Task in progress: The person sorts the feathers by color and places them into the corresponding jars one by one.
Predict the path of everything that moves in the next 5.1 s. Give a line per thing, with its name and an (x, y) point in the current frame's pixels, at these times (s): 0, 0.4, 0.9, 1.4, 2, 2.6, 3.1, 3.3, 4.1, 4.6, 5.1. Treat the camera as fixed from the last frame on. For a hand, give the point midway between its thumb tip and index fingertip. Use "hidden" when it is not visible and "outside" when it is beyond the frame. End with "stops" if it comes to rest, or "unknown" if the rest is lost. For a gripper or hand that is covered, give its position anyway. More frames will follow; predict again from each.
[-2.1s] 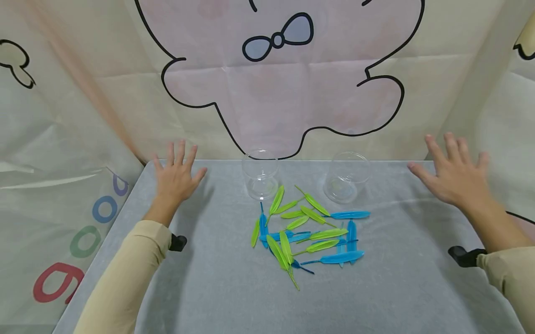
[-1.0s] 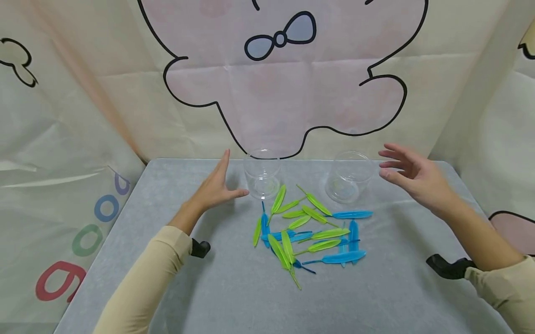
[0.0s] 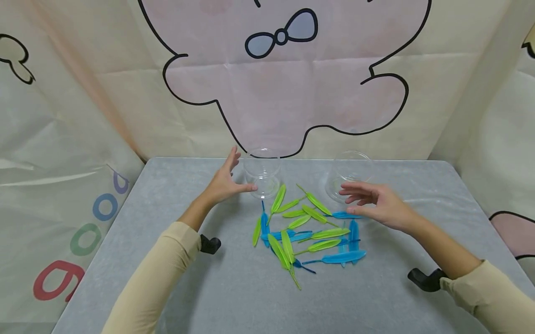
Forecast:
green feather: (318, 203) (318, 203) (318, 203) (318, 203) (316, 202) (315, 201) (311, 203) (311, 205) (310, 196) (311, 181) (309, 165)
right hand: (349, 199) (338, 209) (332, 210) (331, 209) (328, 211) (328, 211) (327, 211) (327, 211) (327, 197) (329, 180) (327, 160)

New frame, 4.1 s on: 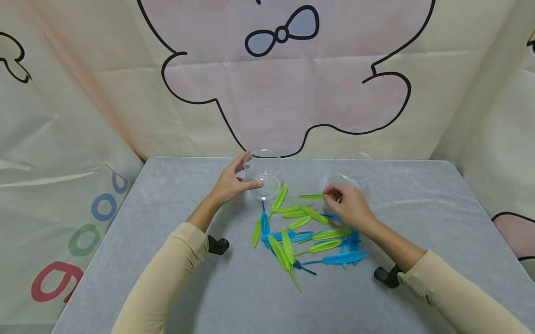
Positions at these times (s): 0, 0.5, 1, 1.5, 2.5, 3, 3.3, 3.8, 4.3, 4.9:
green feather: (311, 197) (312, 181) (310, 165) (305, 145) (270, 164) (269, 171) stops
right hand: (328, 197) (330, 180) (328, 159) (323, 135) (280, 155) (273, 163) (283, 155) (293, 168) (289, 182) (287, 187)

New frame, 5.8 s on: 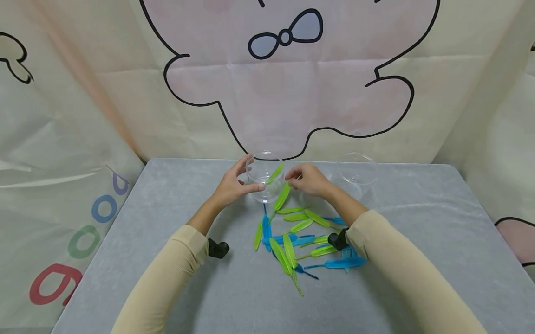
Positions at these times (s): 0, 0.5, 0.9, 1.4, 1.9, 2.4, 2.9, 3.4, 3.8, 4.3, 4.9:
green feather: (283, 196) (286, 184) (288, 177) (290, 165) (292, 149) (291, 139) (281, 141) (271, 163) (268, 170) stops
right hand: (292, 182) (294, 169) (296, 162) (298, 149) (301, 133) (299, 121) (288, 125) (278, 149) (273, 160) (286, 153) (305, 172)

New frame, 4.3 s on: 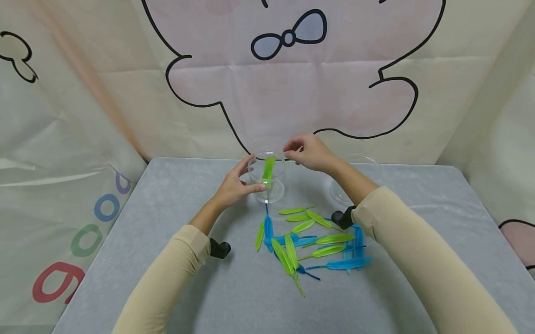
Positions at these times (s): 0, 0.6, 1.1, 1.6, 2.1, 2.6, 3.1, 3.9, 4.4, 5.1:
green feather: (293, 211) (293, 211) (293, 211) (293, 211) (293, 211) (293, 211) (293, 211) (294, 213) (291, 202) (291, 190)
right hand: (288, 155) (308, 173) (308, 190) (312, 201) (314, 206) (313, 209) (313, 209) (313, 209) (311, 205) (312, 190)

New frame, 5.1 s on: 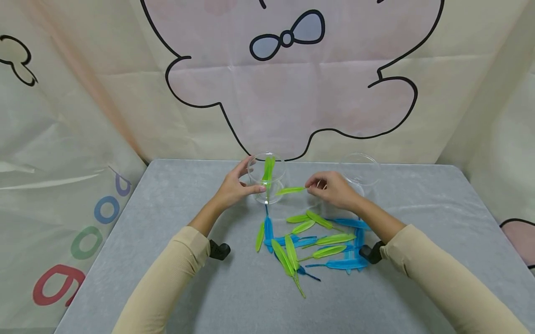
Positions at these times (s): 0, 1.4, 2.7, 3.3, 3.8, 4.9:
green feather: (291, 190) (291, 171) (271, 169) (268, 173) (271, 191) (271, 191)
right hand: (312, 190) (314, 165) (286, 159) (281, 164) (283, 165) (312, 202)

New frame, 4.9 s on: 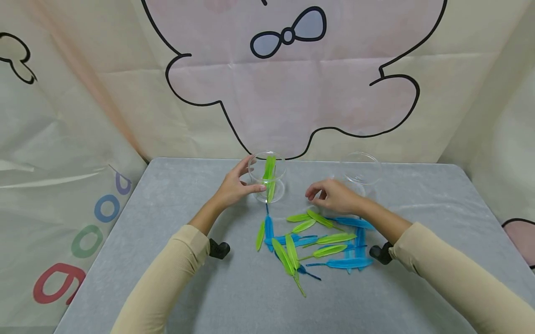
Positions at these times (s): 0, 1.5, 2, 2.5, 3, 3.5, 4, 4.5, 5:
green feather: (320, 219) (320, 219) (320, 219) (321, 219) (321, 214) (315, 207) (304, 202) (300, 188) (292, 171)
right hand: (313, 201) (315, 215) (315, 217) (316, 213) (317, 208) (313, 201) (306, 193) (305, 179) (299, 159)

